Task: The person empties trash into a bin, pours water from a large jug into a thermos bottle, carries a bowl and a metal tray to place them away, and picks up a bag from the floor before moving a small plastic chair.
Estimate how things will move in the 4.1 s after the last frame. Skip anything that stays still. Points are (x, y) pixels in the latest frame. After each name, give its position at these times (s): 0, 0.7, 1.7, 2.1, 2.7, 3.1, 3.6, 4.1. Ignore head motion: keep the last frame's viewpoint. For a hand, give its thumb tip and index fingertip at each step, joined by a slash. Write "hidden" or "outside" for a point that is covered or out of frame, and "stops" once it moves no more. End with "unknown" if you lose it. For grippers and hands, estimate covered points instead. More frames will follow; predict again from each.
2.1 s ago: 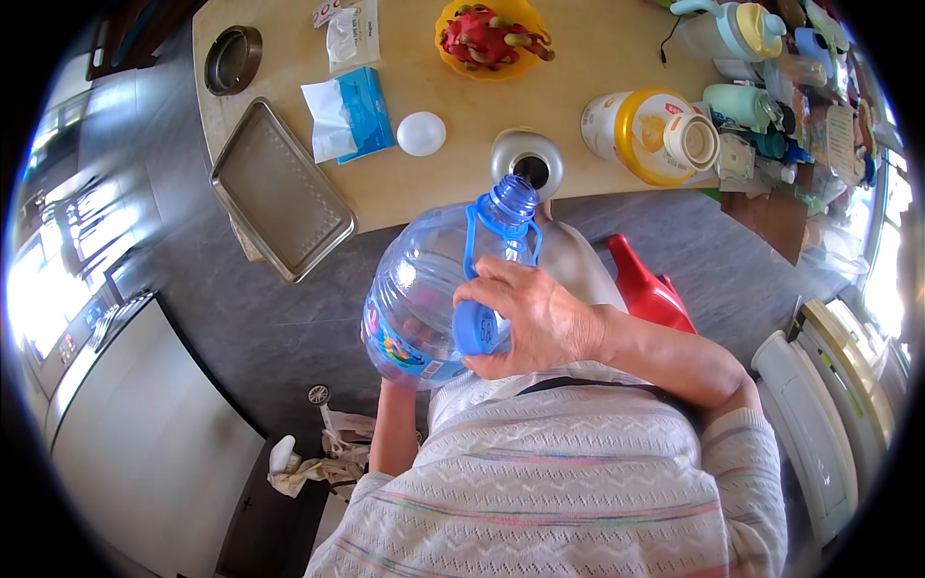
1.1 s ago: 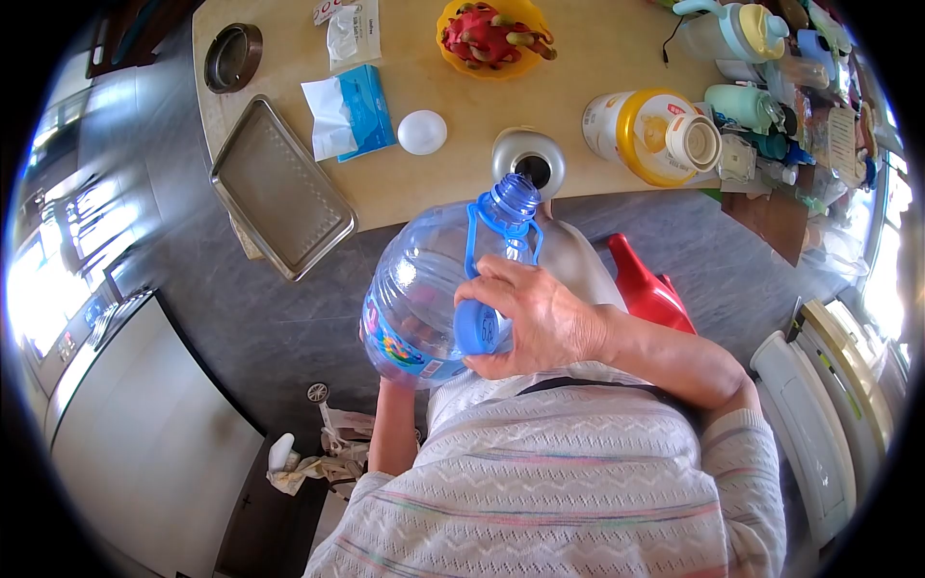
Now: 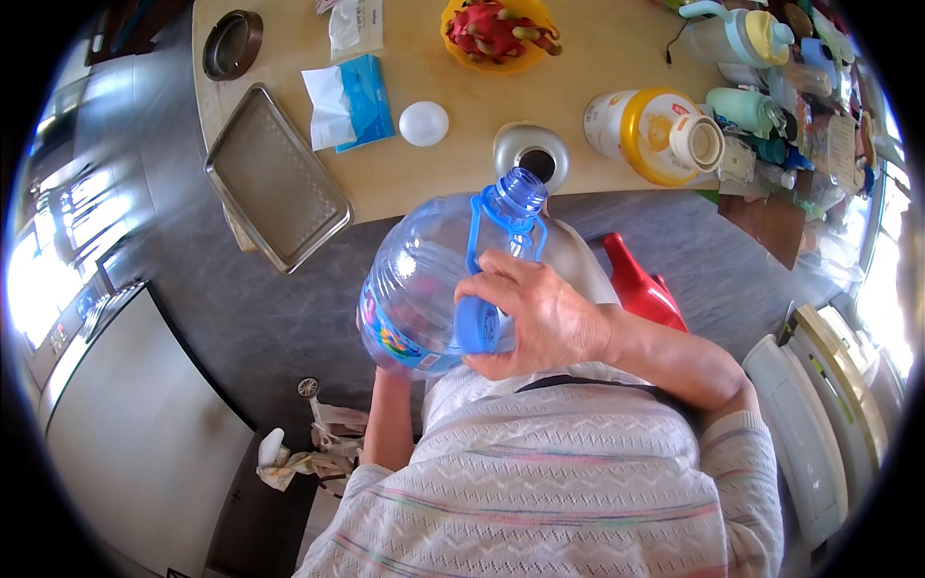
large clear plastic water jug: (438, 279) (423, 311) (558, 249) (647, 206) (670, 194) (664, 192) stops
blue jug cap: (477, 324) (460, 420) (600, 284) (670, 220) (659, 198) hidden hidden hidden
left hand: (373, 302)/(412, 279) (365, 285)/(401, 275) (493, 291)/(490, 282) (527, 297)/(524, 286) (531, 288)/(533, 281) (526, 287)/(529, 280) stops
right hand: (480, 349)/(470, 297) (453, 449)/(450, 393) (595, 284)/(596, 280) (671, 212)/(672, 217) (656, 202)/(671, 190) (682, 199)/(692, 189) (682, 191)/(688, 189) (685, 177)/(684, 189)

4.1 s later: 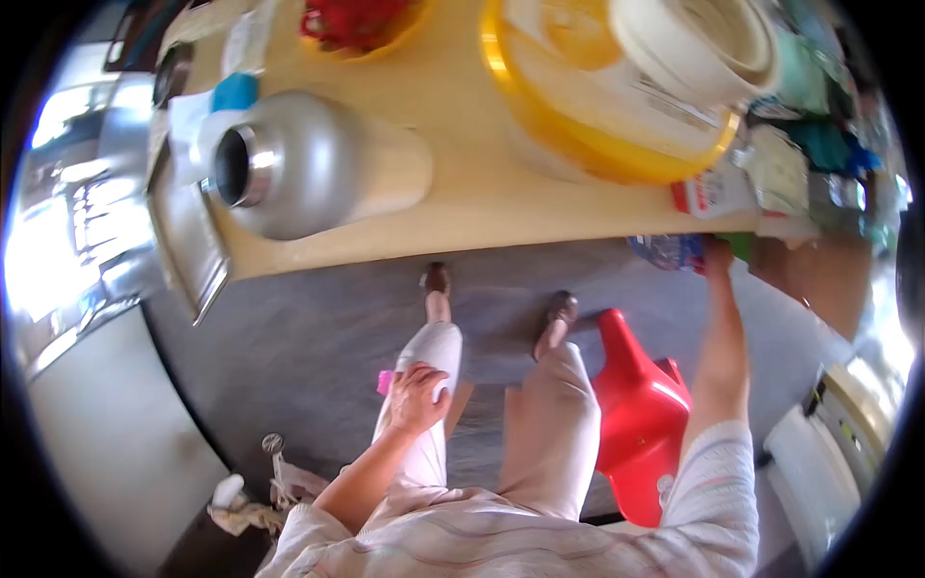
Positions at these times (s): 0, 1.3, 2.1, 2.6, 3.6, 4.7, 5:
left hand: (443, 390)/(444, 379) (695, 253)/(708, 231) (697, 254)/(711, 230) (697, 254)/(709, 229) (696, 256)/(711, 230) (692, 257)/(694, 219) (585, 342)/(594, 303)
right hand: (704, 222)/(702, 240) (703, 243)/(717, 246) (709, 257)/(719, 247) (706, 257)/(721, 244) (710, 250)/(726, 249) (704, 265)/(734, 250) (731, 325)/(752, 288)

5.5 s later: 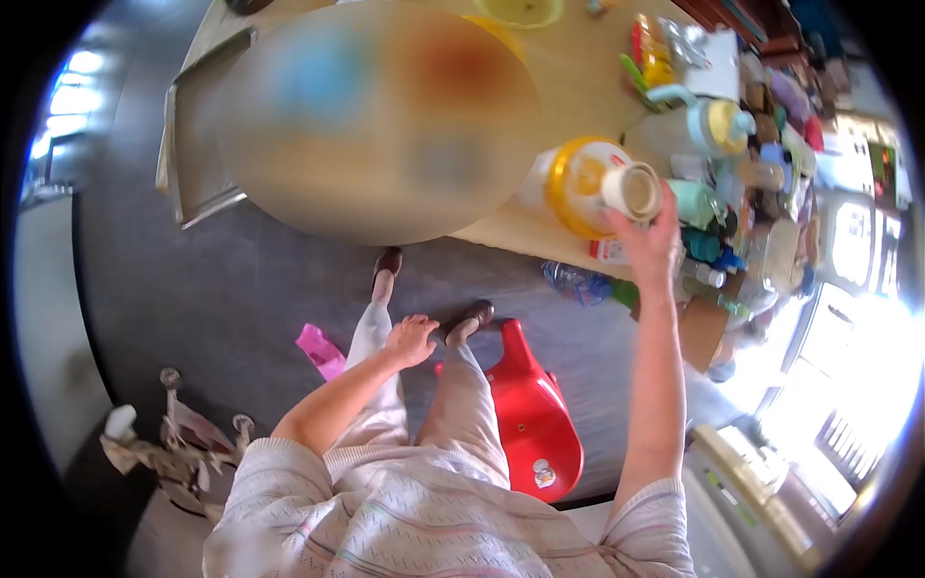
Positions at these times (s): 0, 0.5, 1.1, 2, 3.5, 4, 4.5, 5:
white thermos lid: (633, 191) (535, 182) (451, 167) (491, 128) (457, 150) (439, 157) (435, 157) (449, 163)
left hand: (432, 344)/(434, 324) (390, 267)/(391, 240) (371, 219)/(361, 180) (449, 214)/(444, 131) (445, 211)/(434, 125) (443, 209)/(434, 124) (446, 201)/(441, 127) (444, 211)/(435, 137)
right hand: (610, 213)/(652, 175) (507, 203)/(508, 141) (440, 192)/(406, 134) (388, 174)/(453, 119) (422, 191)/(431, 122) (417, 190)/(418, 126) (416, 180)/(438, 136) (520, 229)/(548, 187)

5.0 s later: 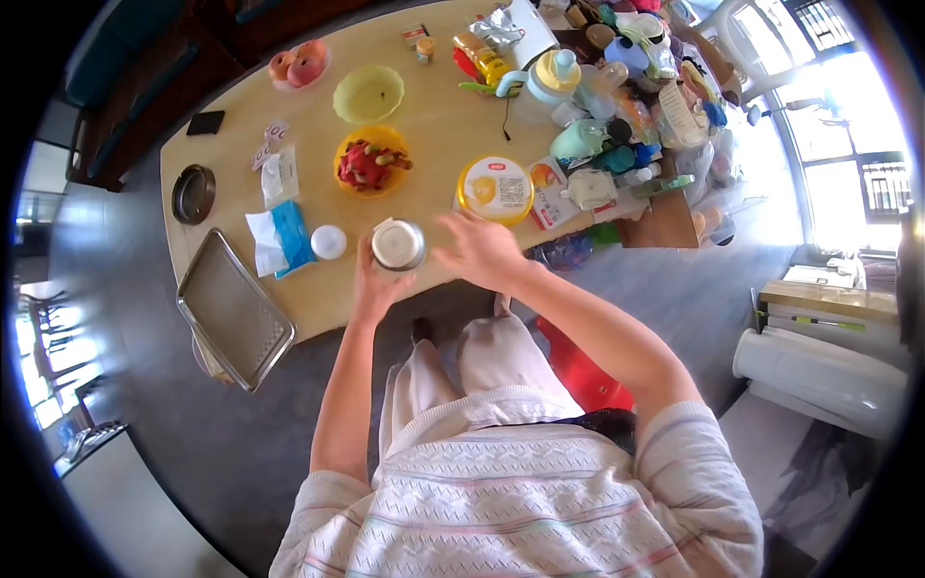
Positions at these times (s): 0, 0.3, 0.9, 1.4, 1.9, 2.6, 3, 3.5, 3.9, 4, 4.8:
steel and cream thermos bottle: (397, 247) (402, 240) (402, 240) (402, 240) (402, 240) (402, 240) (401, 245) (424, 229) (451, 201) (447, 204) (443, 205)
white thermos lid: (395, 244) (393, 243) (393, 243) (393, 243) (393, 243) (393, 243) (394, 243) (424, 221) (450, 188) stops
formula can with yellow lid: (494, 191) (494, 191) (489, 171) (492, 164) (507, 133) (494, 136) stops
left hand: (410, 272)/(377, 235) (484, 264)/(449, 249) (494, 150)/(471, 153) (498, 143)/(466, 146) (513, 113)/(479, 116) (485, 299)/(468, 278) (411, 268)/(376, 231) (433, 248)/(403, 206) (452, 219)/(425, 177) (450, 219)/(424, 177) (508, 154)/(462, 143)
right hand: (442, 255)/(445, 223) (539, 213)/(545, 201) (519, 158)/(521, 155) (518, 152)/(519, 151) (527, 125)/(529, 130) (501, 221)/(496, 203) (431, 255)/(416, 215) (445, 239)/(438, 205) (467, 209)/(463, 174) (473, 207)/(465, 174) (500, 108)/(510, 113)

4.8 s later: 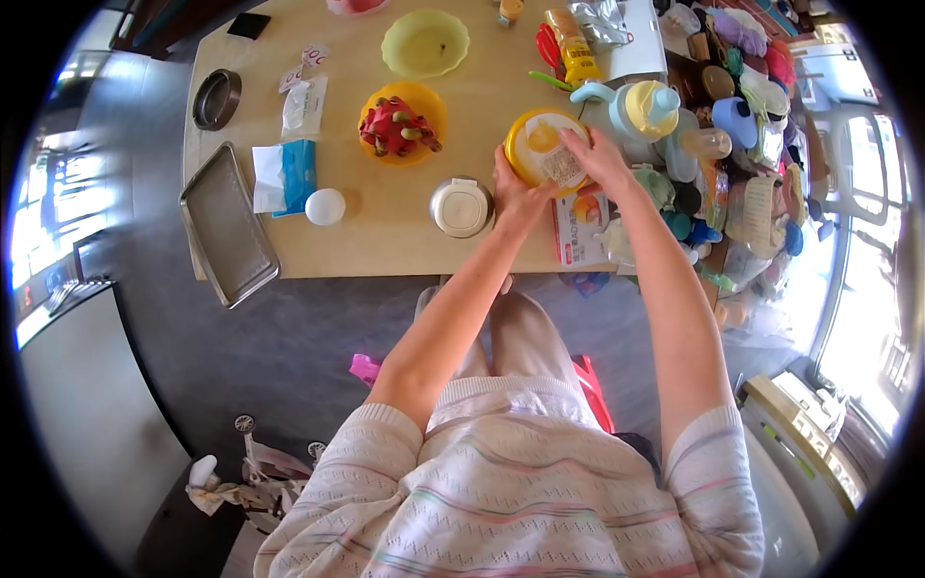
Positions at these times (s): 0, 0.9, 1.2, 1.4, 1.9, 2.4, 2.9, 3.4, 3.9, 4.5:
steel and cream thermos bottle: (461, 207) (461, 207) (459, 209) (464, 204) (497, 169) (489, 166) stops
white thermos lid: (461, 208) (461, 208) (465, 210) (469, 204) (506, 164) stops
formula can with yellow lid: (548, 152) (545, 225) stops
small bottle with white domed cap: (325, 207) (325, 207) (325, 207) (325, 207) (325, 207) (330, 205) (408, 213) (457, 216) (470, 213) (470, 218)
left hand: (551, 186)/(505, 149) (468, 275)/(433, 237) (472, 235)/(432, 186) (474, 227)/(439, 180) (503, 195)/(468, 144) (336, 221)/(326, 187) (411, 227)/(405, 195) (465, 234)/(465, 192) (471, 232)/(461, 188) (474, 240)/(462, 192)
right hand: (563, 132)/(575, 135) (569, 170)/(576, 159) (447, 164)/(462, 167) (447, 155)/(465, 175) (497, 118)/(504, 133) (577, 142)/(572, 145) (595, 186)/(587, 187) (584, 196)/(580, 193) (554, 155)/(553, 144) (537, 131)/(533, 133)

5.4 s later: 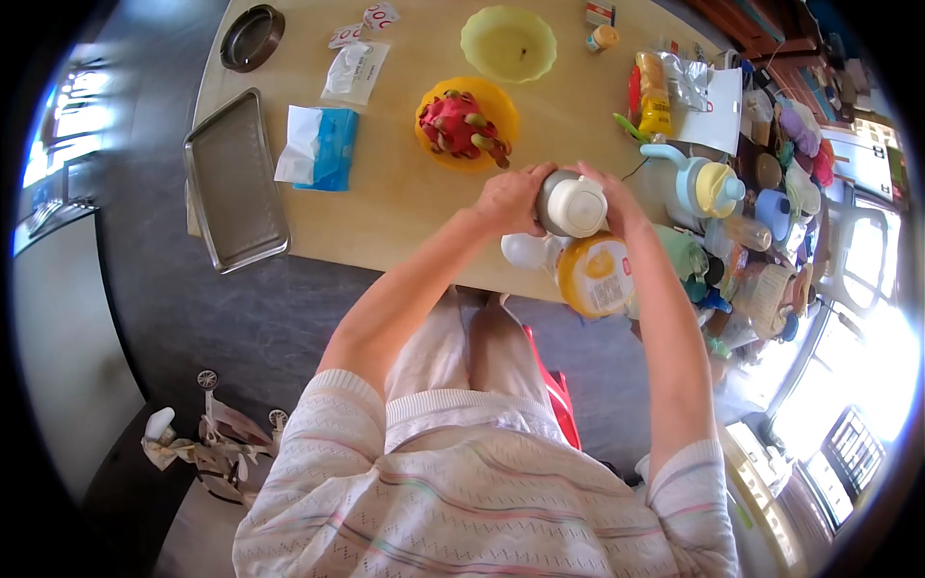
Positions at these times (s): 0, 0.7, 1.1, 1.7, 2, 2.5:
steel and cream thermos bottle: (559, 202) (530, 197) stops
white thermos lid: (580, 207) (554, 205) (553, 203) (553, 203) (553, 203) (546, 205)
small bottle with white domed cap: (523, 249) (523, 249) (519, 248) (641, 327) (692, 222) (596, 190)
left hand: (543, 233)/(556, 172) (516, 227)/(518, 169) (509, 264)/(510, 221) (568, 335)/(578, 277) (501, 265)/(498, 219) (517, 232)/(503, 170)
right hand: (582, 163)/(563, 173) (602, 216)/(596, 206) (511, 272)/(540, 232) (619, 347)/(660, 292) (664, 238)/(697, 205) (588, 210)/(599, 169)

